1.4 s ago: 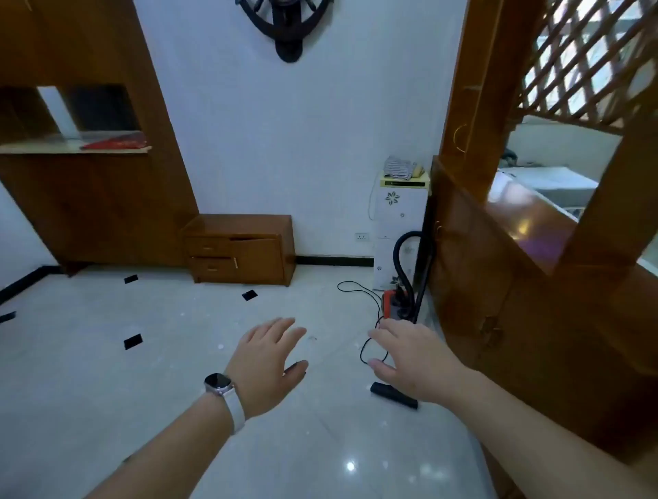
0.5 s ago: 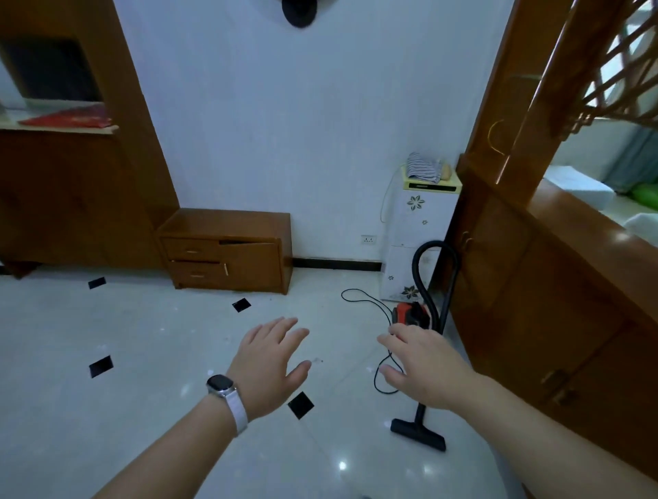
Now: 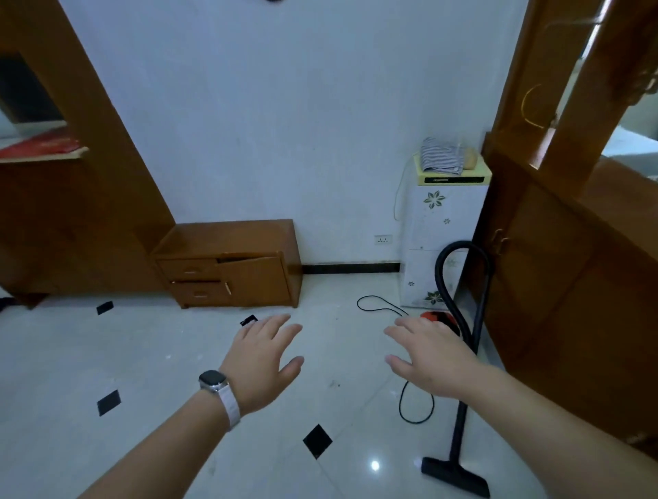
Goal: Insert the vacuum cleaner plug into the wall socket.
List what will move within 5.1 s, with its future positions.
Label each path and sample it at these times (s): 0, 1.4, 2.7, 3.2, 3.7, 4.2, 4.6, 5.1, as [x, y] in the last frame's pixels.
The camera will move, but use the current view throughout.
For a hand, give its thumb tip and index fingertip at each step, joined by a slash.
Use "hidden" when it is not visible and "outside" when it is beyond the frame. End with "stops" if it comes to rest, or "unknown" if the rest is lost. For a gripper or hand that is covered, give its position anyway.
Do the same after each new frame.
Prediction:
black power plug with cord: hidden hidden hidden hidden [414, 315] [417, 323] [407, 311] [395, 287]
left hand: [303, 354]/[299, 326] [332, 219]/[337, 215] [393, 216]/[400, 220] [394, 286]/[402, 286] [402, 309]/[406, 310] [408, 320]/[413, 319] [404, 309]/[402, 310] [386, 293]/[387, 292]
right hand: [386, 353]/[384, 324] [367, 225]/[375, 224] [409, 226]/[416, 232] [410, 291]/[415, 293] [404, 317]/[409, 318] [407, 326]/[409, 326] [400, 320]/[404, 321] [391, 288]/[390, 292]

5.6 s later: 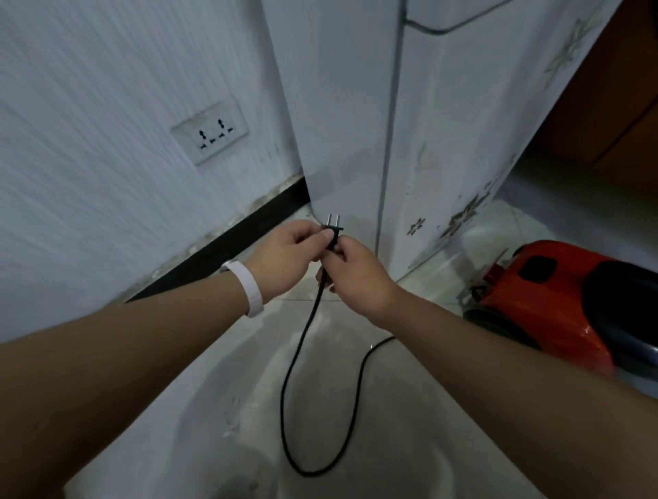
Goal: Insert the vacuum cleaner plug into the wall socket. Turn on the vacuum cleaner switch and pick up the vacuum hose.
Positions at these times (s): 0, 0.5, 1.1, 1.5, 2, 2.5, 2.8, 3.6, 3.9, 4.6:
black power plug with cord: [331, 236] [255, 184] [213, 159] [215, 155] [215, 150] stops
left hand: [328, 231]/[332, 241] [263, 181]/[266, 195] [220, 152]/[228, 160] [220, 151]/[225, 157] [222, 149]/[225, 152] [221, 149]/[221, 156] [222, 147]/[222, 154] [229, 169]/[232, 175] [253, 246]/[253, 230] [466, 328]/[471, 299]
right hand: [320, 246]/[313, 254] [275, 217]/[275, 233] [248, 181]/[252, 198] [250, 181]/[252, 197] [248, 174]/[249, 190] [248, 171]/[249, 187] [257, 162]/[257, 177] [248, 189]/[251, 197] [286, 244]/[293, 234] [535, 323]/[534, 303]

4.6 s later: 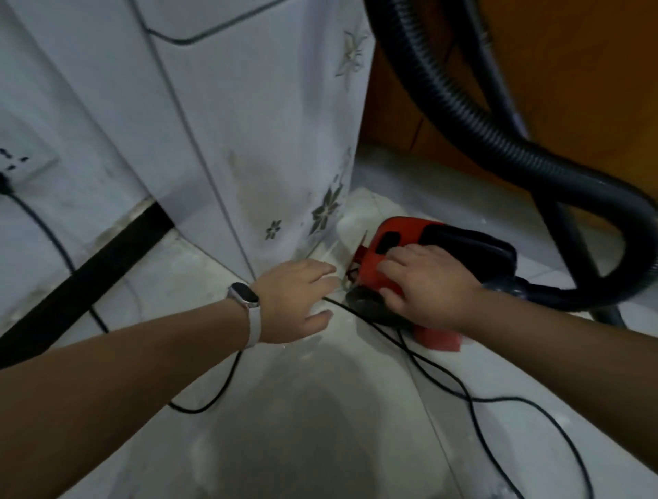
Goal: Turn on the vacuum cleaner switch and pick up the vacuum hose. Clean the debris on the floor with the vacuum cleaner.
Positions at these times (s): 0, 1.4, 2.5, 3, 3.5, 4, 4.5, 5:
black vacuum wand with hose and floor nozzle: [560, 228] [560, 228] [638, 324] outside hidden outside outside outside
left hand: [330, 313]/[332, 284] [418, 280]/[411, 249] outside outside outside outside outside outside
right hand: [379, 291]/[379, 274] [441, 241]/[443, 217] [620, 338]/[635, 331] outside outside outside outside outside

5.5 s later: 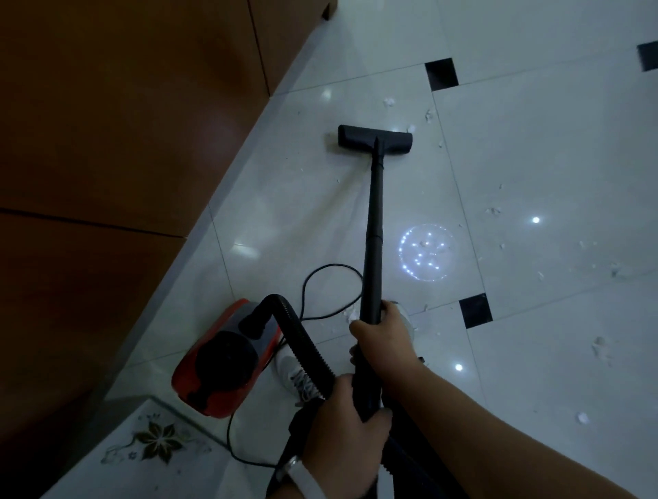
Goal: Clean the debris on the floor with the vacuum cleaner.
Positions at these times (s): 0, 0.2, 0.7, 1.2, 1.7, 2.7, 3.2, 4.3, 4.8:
black vacuum wand with hose and floor nozzle: [374, 252] [397, 258] [462, 273] [499, 288] [480, 280] [481, 197] [449, 164] [460, 218] [434, 212]
left hand: [390, 399]/[375, 386] [417, 394]/[413, 389] [479, 311]/[454, 305] [498, 328]/[486, 322] [491, 328]/[476, 315] [495, 240]/[477, 241] [458, 208]/[445, 210] [491, 252]/[466, 249] [461, 239]/[437, 238]
right hand: [354, 324]/[363, 307] [391, 332]/[398, 311] [473, 377]/[469, 365] [514, 416]/[505, 374] [502, 401]/[501, 389] [488, 284]/[495, 283] [458, 246]/[462, 242] [523, 306]/[531, 303] [494, 286]/[496, 284]

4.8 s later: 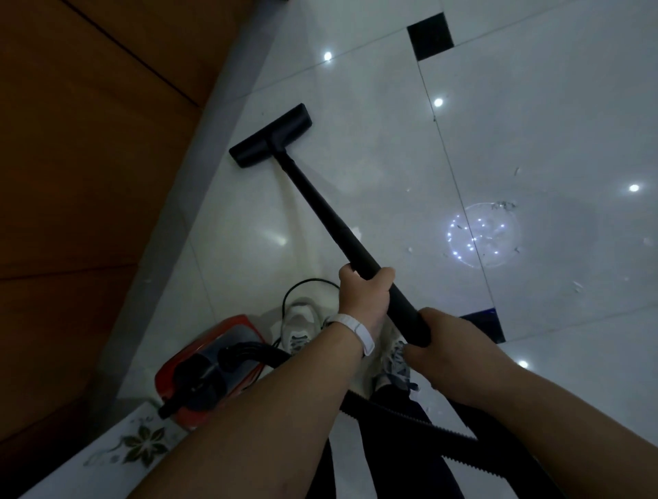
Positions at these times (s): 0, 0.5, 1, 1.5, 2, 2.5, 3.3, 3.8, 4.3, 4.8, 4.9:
black vacuum wand with hose and floor nozzle: [347, 240] [341, 270] [369, 279] [381, 304] [410, 307] [462, 270] [447, 315] [345, 375] [293, 376] [352, 354] [361, 357]
left hand: [391, 270]/[369, 265] [394, 303]/[378, 299] [436, 329]/[419, 324] [430, 369]/[412, 359] [442, 359]/[421, 340] [489, 312]/[460, 297] [479, 368]/[450, 350] [381, 428]/[369, 424] [335, 423]/[322, 415] [381, 391]/[368, 375] [391, 397]/[376, 378]
right hand: [405, 344]/[412, 340] [419, 376]/[429, 373] [460, 426]/[467, 419] [422, 483]/[438, 491] [416, 457]/[421, 460] [471, 394]/[476, 394] [471, 459]/[479, 462] outside outside [356, 484]/[370, 485] [366, 492]/[380, 493]

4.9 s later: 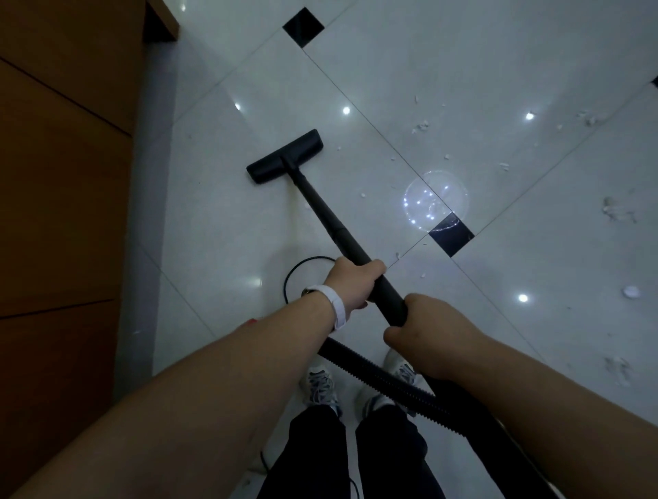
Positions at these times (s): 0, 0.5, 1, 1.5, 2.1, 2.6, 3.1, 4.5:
black vacuum wand with hose and floor nozzle: [341, 237] [408, 234] [472, 216] [514, 213] [492, 174] [455, 179] [428, 226] [433, 238]
left hand: [382, 263]/[367, 268] [442, 268]/[420, 268] [498, 256]/[473, 252] [531, 256]/[511, 252] [510, 213]/[484, 211] [486, 219]/[456, 215] [478, 260]/[439, 252] [487, 267]/[453, 268]
right hand: [389, 326]/[401, 323] [448, 335]/[456, 335] [505, 320]/[513, 323] [539, 312]/[545, 318] [514, 262]/[519, 266] [493, 270]/[498, 271] [498, 312]/[510, 315] [513, 335]/[526, 338]

